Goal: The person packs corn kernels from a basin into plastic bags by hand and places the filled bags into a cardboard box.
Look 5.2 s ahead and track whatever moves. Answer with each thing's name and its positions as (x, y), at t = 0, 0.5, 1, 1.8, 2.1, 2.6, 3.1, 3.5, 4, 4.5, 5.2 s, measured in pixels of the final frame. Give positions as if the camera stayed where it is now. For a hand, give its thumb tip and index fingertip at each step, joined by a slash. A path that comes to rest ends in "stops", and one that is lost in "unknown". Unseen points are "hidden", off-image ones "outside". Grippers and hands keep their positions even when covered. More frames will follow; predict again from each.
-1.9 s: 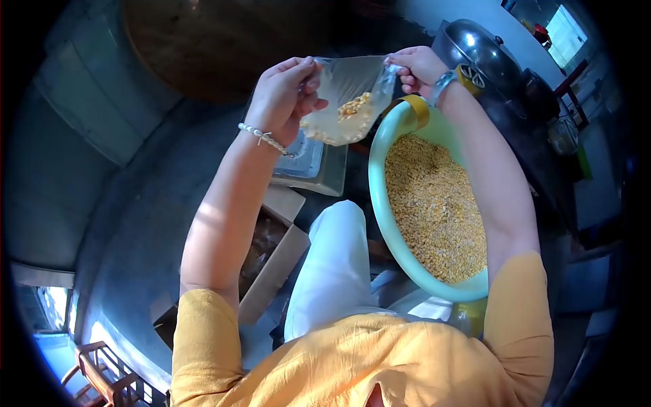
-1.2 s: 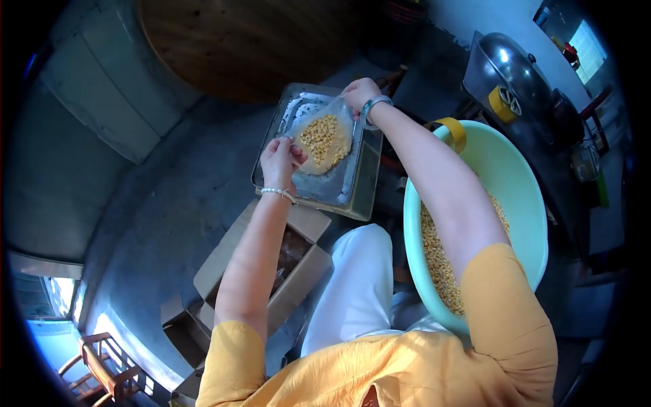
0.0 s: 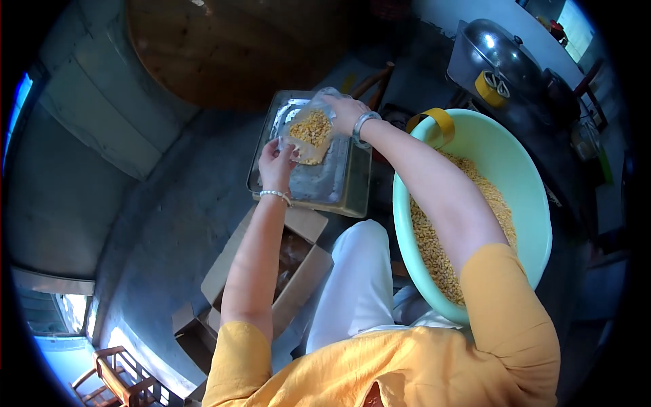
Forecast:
left hand: (286, 143)/(284, 141) (403, 218)/(406, 208) (443, 255)/(441, 237) (442, 260)/(442, 248) (446, 262)/(446, 252) (448, 247)/(437, 245) (444, 250)/(434, 247) (440, 252)/(431, 249) (440, 251)/(431, 248) (442, 251)/(434, 250) (326, 150)/(329, 137)
right hand: (333, 120)/(328, 98) (443, 223)/(438, 219) (456, 244)/(457, 239) (467, 247)/(467, 236) (454, 246)/(455, 240) (457, 246)/(452, 240) (450, 253)/(442, 240) (451, 246)/(447, 237) (450, 251)/(448, 243) (450, 248)/(448, 242) (451, 242)/(448, 236)

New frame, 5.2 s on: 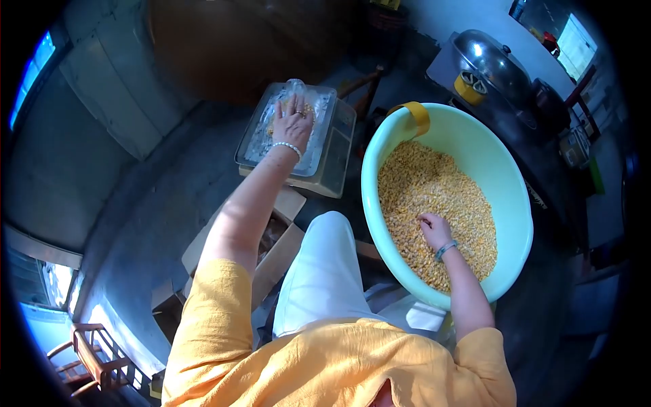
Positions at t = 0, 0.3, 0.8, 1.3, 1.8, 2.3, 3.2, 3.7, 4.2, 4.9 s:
clear plastic bag of corn kernels: (291, 108) (291, 108) (291, 108) (291, 108) (291, 108) (291, 108) (291, 108) (296, 116) stops
left hand: (303, 123)/(307, 114) (275, 138)/(276, 138) (313, 167)/(315, 153) (340, 251)/(340, 237) (340, 246)/(337, 225) (339, 242)/(333, 222) (276, 120)/(275, 132) (276, 118)/(275, 122) (299, 102)/(298, 101) (307, 107)/(305, 103)

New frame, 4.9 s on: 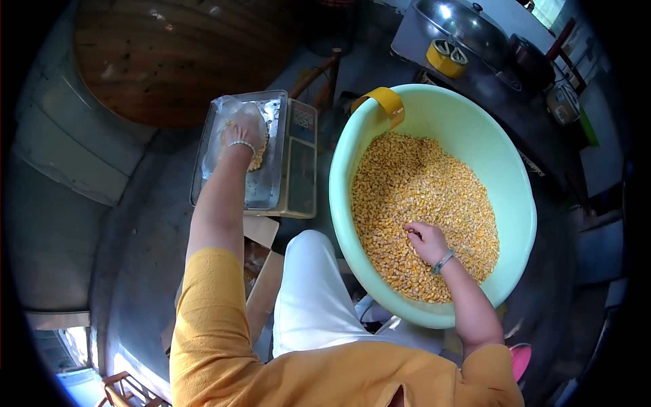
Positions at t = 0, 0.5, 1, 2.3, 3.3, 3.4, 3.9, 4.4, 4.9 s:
left hand: (253, 125)/(250, 120) (224, 114)/(230, 116) (233, 121)/(238, 125) (402, 233)/(402, 231) (399, 252)/(398, 244) (403, 248)/(401, 241) (386, 217)/(381, 199) (215, 157)/(217, 173) (225, 121)/(218, 124)

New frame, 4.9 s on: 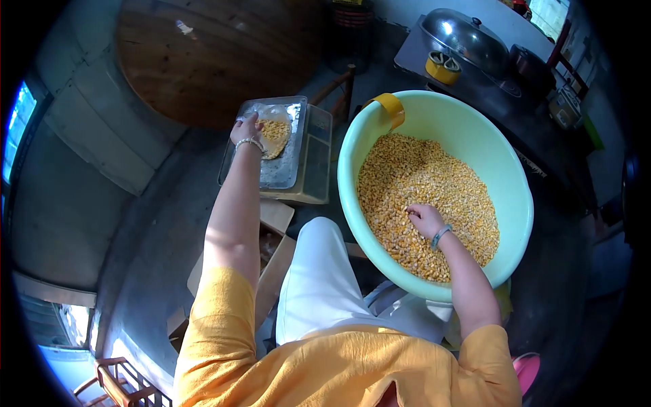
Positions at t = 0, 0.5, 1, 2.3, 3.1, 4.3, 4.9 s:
clear plastic bag of corn kernels: (272, 135) (275, 135) (272, 129) (425, 219) (419, 217) stops
left hand: (256, 113)/(250, 117) (264, 107)/(264, 111) (264, 91)/(263, 94) (436, 181)/(436, 177) (414, 179)/(417, 176) (427, 198)/(425, 188) (413, 186)/(407, 183)
right hand: (409, 216)/(408, 211) (410, 215)/(407, 211) (410, 215)/(407, 211) (448, 202)/(441, 174) (452, 188)/(443, 190) (422, 216)/(419, 199) (436, 201)/(429, 192)

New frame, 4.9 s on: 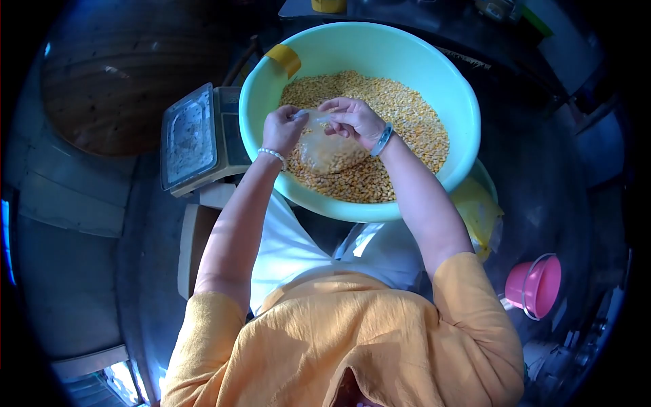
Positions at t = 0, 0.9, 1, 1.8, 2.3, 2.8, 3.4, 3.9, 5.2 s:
clear plastic bag of corn kernels: (329, 146) (337, 153) (336, 154) (333, 146) (338, 152) (335, 146) (333, 154) (335, 145) (355, 144)
left hand: (304, 114)/(302, 114) (339, 142)/(327, 110) (336, 141)/(330, 128) (316, 112)/(316, 110) (336, 134)/(335, 126) (316, 119)/(321, 116) (321, 124)/(324, 122) (308, 121)/(309, 119) (340, 128)/(333, 130)
right hand: (331, 118)/(320, 112) (330, 109)/(321, 119) (331, 107)/(321, 116) (334, 100)/(326, 113) (340, 102)/(335, 119) (333, 119)/(328, 117) (329, 117)/(326, 113) (341, 113)/(340, 116) (333, 114)/(333, 118)

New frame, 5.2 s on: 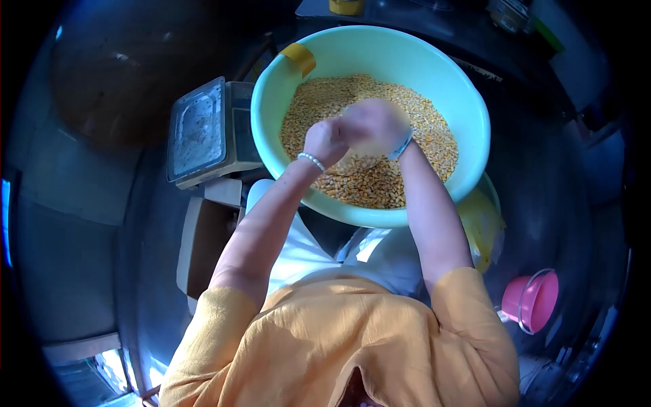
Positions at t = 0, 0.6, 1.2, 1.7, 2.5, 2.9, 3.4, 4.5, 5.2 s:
clear plastic bag of corn kernels: (367, 149) (351, 152) (185, 163) (216, 227) (229, 236) stops
left hand: (353, 132)/(346, 133) (359, 121)/(358, 129) (166, 126)/(176, 124) (196, 208)/(199, 207) (217, 230)/(219, 227) (223, 229)/(226, 227) (229, 231)/(233, 231) (224, 268)/(225, 270) (232, 260)/(234, 263)
right hand: (348, 118)/(347, 122) (386, 87)/(375, 89) (386, 89)/(376, 91) (371, 101)/(361, 102) (342, 171)/(339, 170) (359, 173)/(357, 170) (332, 216)/(328, 197) stops

